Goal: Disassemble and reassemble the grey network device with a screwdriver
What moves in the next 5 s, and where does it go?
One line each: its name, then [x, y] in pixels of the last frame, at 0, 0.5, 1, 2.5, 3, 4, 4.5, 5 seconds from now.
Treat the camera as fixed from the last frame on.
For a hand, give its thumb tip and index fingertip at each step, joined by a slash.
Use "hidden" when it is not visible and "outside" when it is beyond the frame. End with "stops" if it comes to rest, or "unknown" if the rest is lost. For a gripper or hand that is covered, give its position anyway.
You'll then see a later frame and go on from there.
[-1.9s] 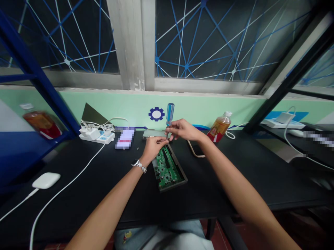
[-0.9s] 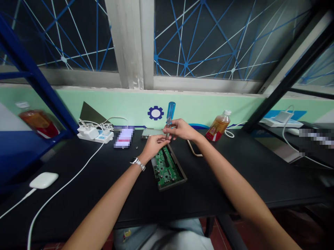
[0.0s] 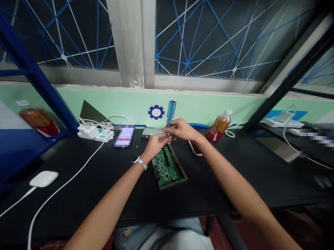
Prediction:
blue-handled screwdriver: [170, 120] [168, 119] [169, 120] [184, 117] [187, 137] [185, 139] [184, 140] [192, 138]
left hand: [172, 139]/[172, 140] [168, 139]/[168, 137] [170, 140]/[171, 140] [162, 143]/[163, 140] [156, 152]/[156, 150] [157, 150]/[158, 149] [158, 149]/[159, 150] [141, 142]/[143, 142]
right hand: [164, 131]/[166, 133] [165, 133]/[163, 132] [165, 132]/[167, 133] [174, 126]/[173, 131] [179, 140]/[181, 140] [179, 139]/[182, 140] [178, 139]/[180, 142] [184, 135]/[185, 139]

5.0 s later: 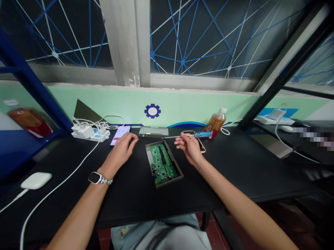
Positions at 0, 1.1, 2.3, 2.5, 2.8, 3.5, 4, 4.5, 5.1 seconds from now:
blue-handled screwdriver: [188, 136] [187, 136] [154, 117] [153, 119] stops
left hand: [137, 141]/[139, 141] [136, 145]/[139, 146] [153, 142]/[156, 139] [154, 141]/[155, 139] [154, 141]/[155, 141] [153, 142]/[155, 141] [151, 143]/[155, 143] [154, 142]/[157, 137] [155, 139]/[156, 137]
right hand: [180, 133]/[181, 137] [176, 137]/[178, 139] [150, 126]/[154, 130] [149, 127]/[153, 132] [149, 128]/[154, 133] [147, 120]/[158, 124] [149, 120]/[157, 124] [149, 121]/[152, 123] [151, 128]/[154, 130]

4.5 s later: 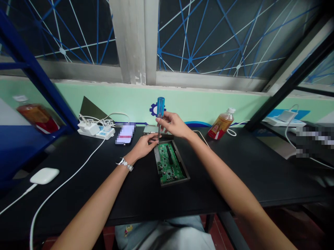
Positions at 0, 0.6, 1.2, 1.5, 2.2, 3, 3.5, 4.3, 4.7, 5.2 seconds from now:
blue-handled screwdriver: [160, 119] [160, 119] [159, 121] [156, 122] [160, 118] [160, 119] [161, 118] [161, 118] [160, 118] [182, 121]
left hand: [160, 141]/[162, 136] [160, 138]/[161, 136] [162, 137]/[161, 138] [163, 137]/[163, 138] [164, 136]/[165, 136] [163, 136]/[163, 136] [162, 136]/[162, 135] [160, 139]/[162, 138] [162, 139]/[161, 138] [157, 148]/[158, 143]
right hand: [156, 120]/[158, 122] [157, 127]/[161, 129] [156, 130]/[155, 132] [155, 129]/[157, 131] [156, 128]/[155, 129] [155, 130]/[155, 129] [158, 129]/[157, 127] [159, 130]/[155, 129] [157, 131]/[157, 130] [174, 126]/[173, 128]

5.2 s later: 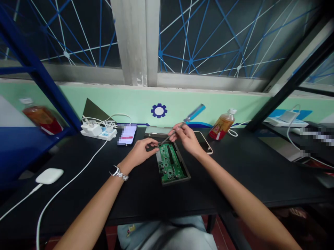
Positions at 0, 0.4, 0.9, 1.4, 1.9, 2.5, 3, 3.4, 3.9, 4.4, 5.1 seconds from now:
blue-handled screwdriver: [184, 122] [193, 134] [195, 135] [194, 137] [190, 138] [196, 136] [194, 137] [196, 135] [186, 149] [183, 142] [183, 142]
green circuit board: [171, 162] [171, 162] [171, 162] [171, 162] [171, 162] [171, 162] [171, 162] [171, 162] [171, 162] [170, 162] [164, 161]
left hand: [159, 149]/[160, 144] [162, 151]/[163, 151] [163, 149]/[163, 149] [162, 148]/[162, 148] [161, 142]/[160, 142] [143, 144]/[144, 145] [144, 147]/[146, 144] [144, 145]/[147, 145] [158, 144]/[160, 143] [158, 143]/[159, 142] [155, 138]/[156, 145]
right hand: [176, 127]/[175, 129] [187, 134]/[188, 136] [187, 135]/[187, 137] [187, 135]/[188, 137] [184, 136]/[185, 137] [187, 134]/[187, 137] [184, 136]/[185, 138] [189, 132]/[188, 136] [183, 149]/[186, 154] [168, 156]/[175, 157] [164, 154]/[169, 159]

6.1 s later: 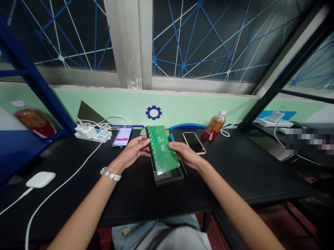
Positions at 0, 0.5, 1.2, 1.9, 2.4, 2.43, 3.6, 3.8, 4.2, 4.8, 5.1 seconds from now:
green circuit board: [163, 149] [163, 148] [162, 143] [159, 144] [160, 143] [160, 141] [163, 149] [163, 148] [161, 140] [159, 147] [161, 142]
left hand: [151, 142]/[153, 140] [154, 142]/[148, 131] [152, 147]/[147, 154] [153, 146]/[146, 153] [153, 144]/[148, 151] [153, 144]/[147, 150] [152, 142]/[152, 133] [151, 143]/[150, 131] [151, 145]/[149, 145] [155, 146]/[152, 152] [149, 140]/[151, 136]
right hand: [169, 144]/[167, 149] [166, 147]/[162, 145] [179, 136]/[174, 149] [166, 150]/[169, 158] [165, 148]/[165, 155] [166, 146]/[167, 156] [168, 148]/[168, 146] [173, 146]/[169, 142] [173, 150]/[171, 151] [163, 153]/[162, 153] [171, 151]/[166, 146]

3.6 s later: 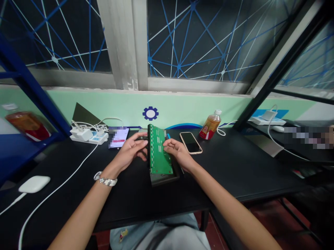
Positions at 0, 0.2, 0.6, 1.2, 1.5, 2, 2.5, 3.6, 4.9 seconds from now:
green circuit board: [159, 149] [159, 149] [156, 140] [155, 148] [157, 143] [158, 148] [156, 147] [153, 152] [157, 149]
left hand: [148, 143]/[149, 134] [147, 143]/[147, 132] [147, 146]/[145, 146] [151, 146]/[149, 153] [145, 141]/[147, 137] [155, 146]/[151, 130] [153, 146]/[149, 129] [151, 148]/[153, 137] [146, 145]/[150, 138]
right hand: [164, 148]/[165, 146] [169, 146]/[166, 142] [169, 150]/[167, 151] [159, 154]/[159, 153] [167, 151]/[162, 147] [163, 152]/[158, 144] [160, 158]/[160, 135] [156, 171]/[155, 139] [163, 148]/[158, 141]

